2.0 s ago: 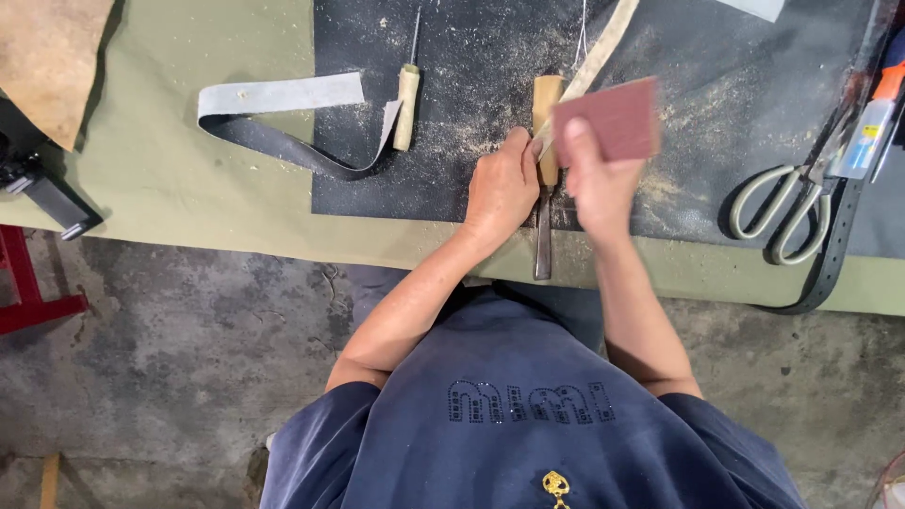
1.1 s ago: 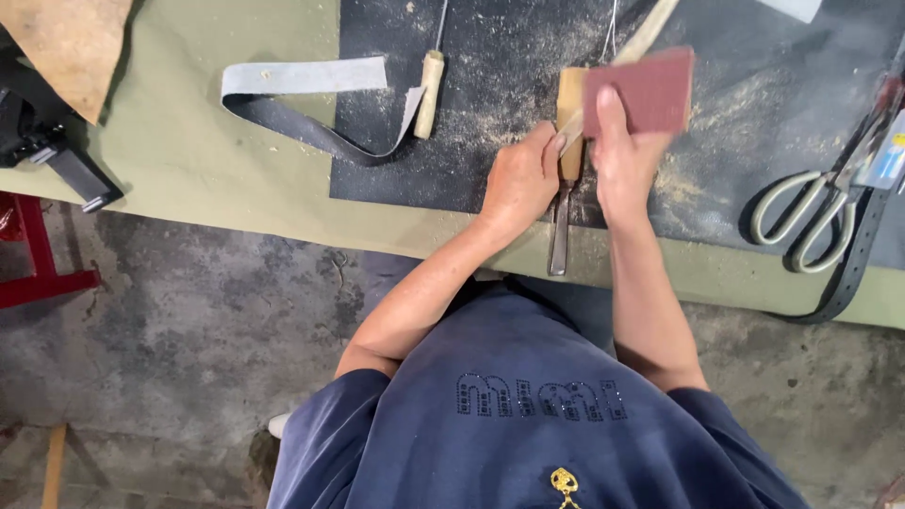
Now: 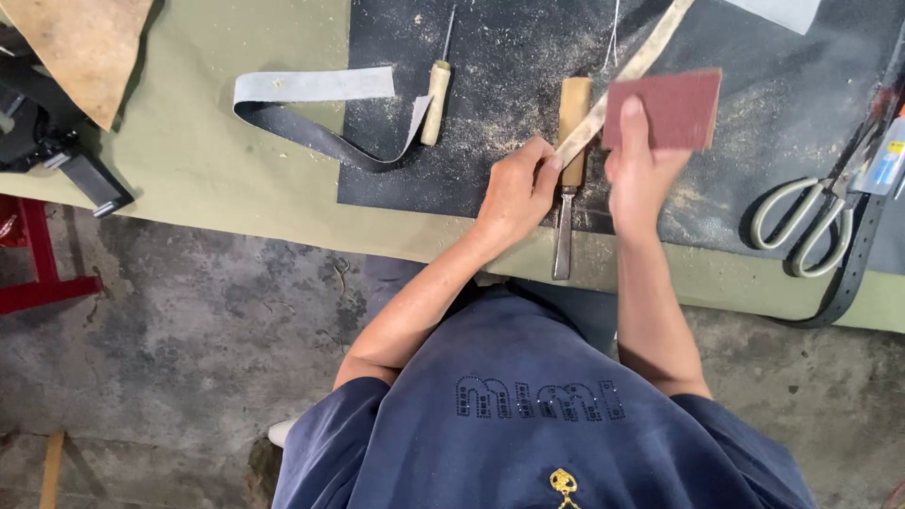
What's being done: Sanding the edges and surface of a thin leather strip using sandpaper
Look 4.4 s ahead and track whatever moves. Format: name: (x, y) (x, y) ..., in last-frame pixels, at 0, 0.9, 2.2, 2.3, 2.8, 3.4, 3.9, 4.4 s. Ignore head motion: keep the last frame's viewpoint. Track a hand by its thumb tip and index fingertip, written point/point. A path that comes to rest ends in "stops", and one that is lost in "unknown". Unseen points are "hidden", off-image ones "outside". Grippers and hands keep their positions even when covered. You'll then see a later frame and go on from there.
red sandpaper: (665, 110) (622, 164) (629, 137) (629, 138) (624, 146) (621, 152) (616, 156) (628, 122)
thin tan leather strip: (619, 86) (610, 87) stops
left hand: (557, 158)/(552, 166) (565, 160)/(551, 184) stops
right hand: (637, 97)/(655, 90) (585, 165)/(598, 155) (597, 136)/(604, 133) (601, 134)/(602, 123) (592, 145)/(604, 136) (597, 149)/(609, 133) (585, 150)/(603, 142) (597, 138)/(601, 125)

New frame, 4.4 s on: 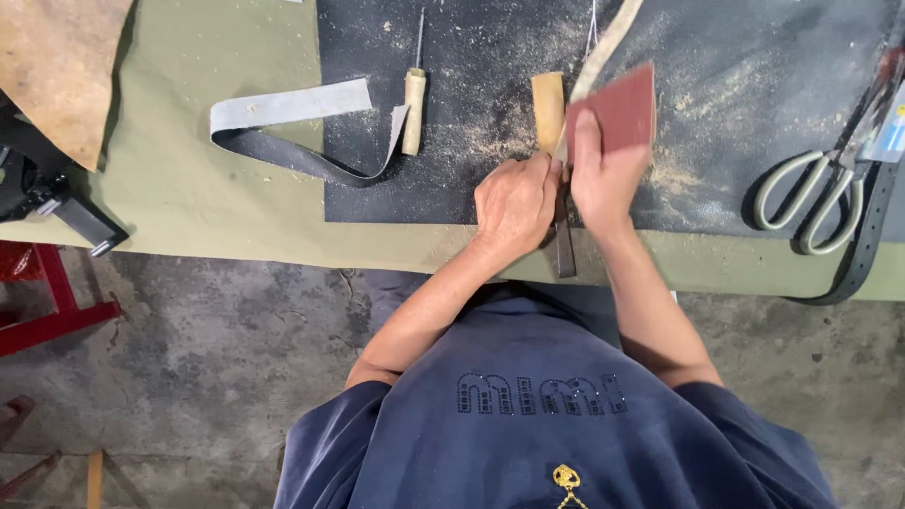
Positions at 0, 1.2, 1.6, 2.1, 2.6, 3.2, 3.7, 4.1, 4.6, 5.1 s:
red sandpaper: (614, 112) (590, 146) (606, 118) (600, 165) (591, 116) (599, 150) (600, 120) (596, 140) (591, 130) (608, 95)
thin tan leather strip: (587, 78) (574, 91) (569, 85) (573, 86) (561, 80) (580, 73) (567, 75) (568, 66) (568, 73) (564, 92)
left hand: (557, 165)/(542, 186) (543, 179)/(534, 193) (548, 172)/(536, 186) (553, 175)/(541, 187) (547, 166)/(538, 181) stops
right hand: (583, 131)/(586, 117) (562, 150)/(564, 152) (581, 116)/(589, 111) (571, 162)/(587, 140) (563, 120)/(576, 113) (565, 153)/(582, 137) (565, 125)/(584, 106) (562, 145)/(580, 131) (558, 133)/(577, 114) (582, 98)/(585, 96)

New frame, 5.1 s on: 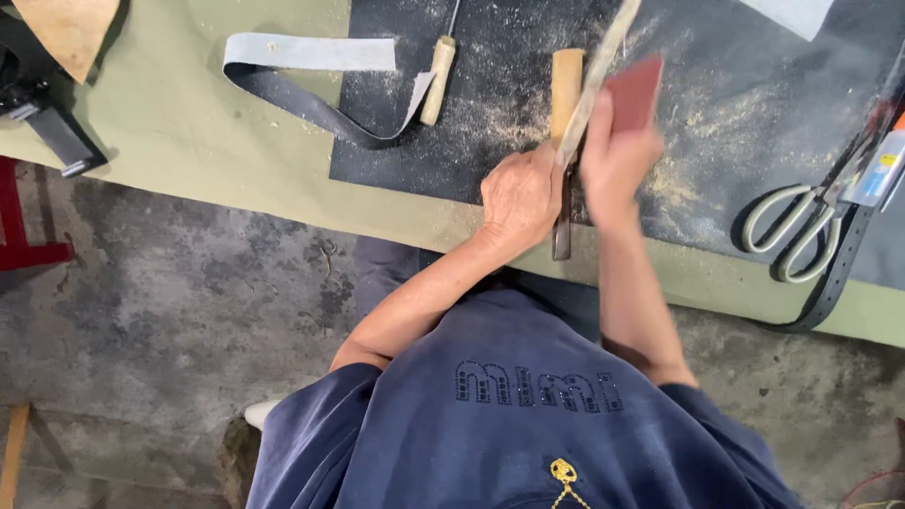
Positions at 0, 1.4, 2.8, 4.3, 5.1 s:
red sandpaper: (631, 96) (617, 158) (626, 125) (627, 134) (625, 150)
right hand: (605, 95)/(608, 94) (588, 155)/(594, 144) (590, 125)/(609, 114) (599, 136)/(609, 123) (606, 146)/(614, 132)

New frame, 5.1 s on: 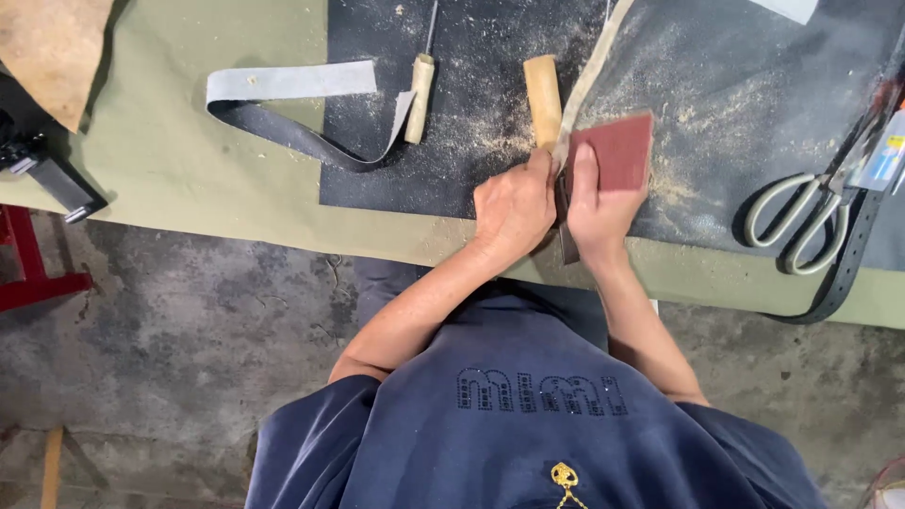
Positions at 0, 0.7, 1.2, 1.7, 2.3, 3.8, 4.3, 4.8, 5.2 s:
red sandpaper: (612, 153) (632, 137) (617, 144) (600, 139) (639, 106) (587, 130) (593, 128) (592, 147) (634, 123)
thin tan leather strip: (583, 86) (555, 126) (558, 142) (554, 135) (558, 129) (563, 102) (573, 92) (568, 112) (553, 138)
left hand: (555, 169)/(545, 179) (497, 215)/(488, 229) (542, 163)/(538, 175) (549, 159)/(541, 171) (533, 168)/(524, 184) (543, 162)/(538, 168) (539, 164)/(538, 168) (540, 168)/(540, 171) (536, 161)/(530, 171)
right hand: (593, 150)/(600, 135) (595, 136)/(616, 125) (589, 139)/(596, 124) (573, 136)/(580, 113) (610, 99)/(622, 83) (560, 131)/(561, 130) (570, 121)/(572, 115) (568, 137)/(573, 124) (595, 112)/(622, 94)

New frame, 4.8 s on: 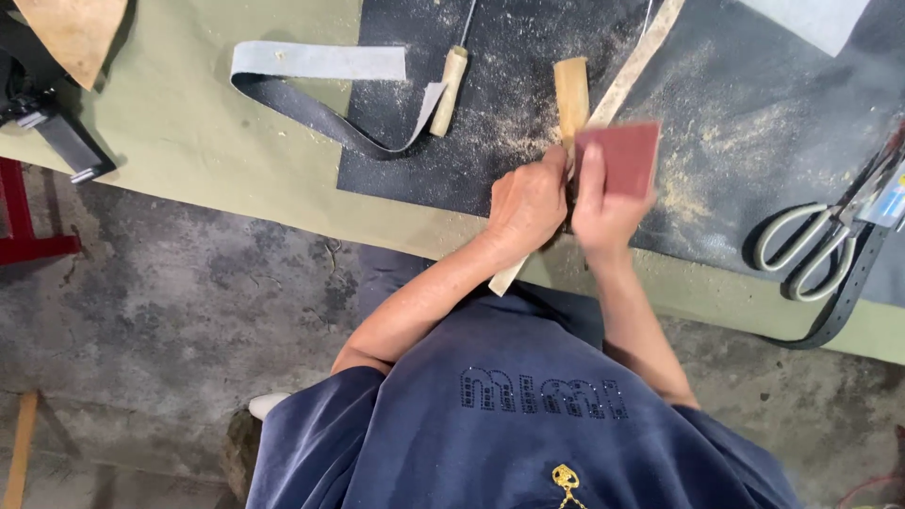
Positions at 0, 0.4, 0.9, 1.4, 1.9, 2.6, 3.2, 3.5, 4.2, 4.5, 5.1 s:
red sandpaper: (619, 160) (661, 140) (629, 170) (645, 98) (616, 162) (644, 160) (630, 119) (627, 104) (626, 109) (630, 102) (627, 108)
thin tan leather strip: (595, 123) (577, 147) (591, 134) (583, 145) (590, 130) (573, 154) stops
left hand: (562, 175)/(560, 179) (558, 168)/(550, 178) (568, 168)/(567, 172) (564, 159)/(567, 169) (571, 172)/(565, 172) (573, 156)/(560, 172) (565, 160)/(557, 171) (560, 164)/(558, 173) (565, 164)/(561, 173) (560, 164)/(563, 171) (552, 171)/(562, 170)
right hand: (597, 148)/(602, 135) (623, 126)/(652, 110) (598, 164)/(613, 145) (617, 115)/(617, 115) (582, 164)/(600, 150) (613, 154)/(620, 137) (597, 149)/(616, 138) (596, 105)/(596, 153) (597, 119)/(602, 117) (609, 114)/(607, 110) (600, 114)/(600, 137)

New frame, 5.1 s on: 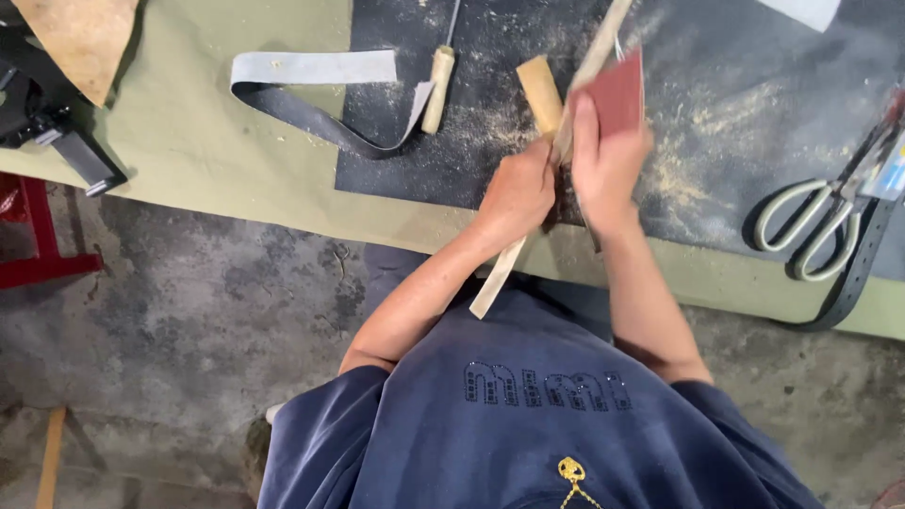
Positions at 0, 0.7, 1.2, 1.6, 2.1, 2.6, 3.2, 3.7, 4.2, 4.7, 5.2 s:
red sandpaper: (611, 95) (610, 126) (605, 111) (599, 137) (603, 120) (610, 116) (623, 127) (624, 152) (639, 147) (608, 122) (616, 119)
thin tan leather strip: (561, 144) (559, 142) (558, 142) (557, 154) (559, 148) (559, 146) (525, 157) (533, 163) (550, 162) (602, 82) (610, 79)
wooden-handled chisel: (557, 144) (557, 144) (557, 144) (557, 144) (557, 144) (557, 144) (557, 144) (559, 163) stops
left hand: (543, 162)/(554, 161) (559, 140)/(553, 159) (558, 147)/(554, 160) (562, 154)/(559, 163) (550, 155)/(559, 140) (548, 155)/(553, 155) (519, 181)/(510, 189) (530, 169)/(519, 177) (539, 171)/(537, 169) (549, 150)/(543, 159) (555, 146)/(547, 159)
right hand: (583, 101)/(587, 125) (591, 127)/(589, 112) (587, 119)/(583, 111) (577, 134)/(572, 132) (580, 118)/(582, 118) (583, 113)/(582, 126) (583, 127)/(605, 107) (586, 138)/(599, 135) (612, 139)/(627, 126) (580, 120)/(592, 98) (584, 117)/(598, 97)

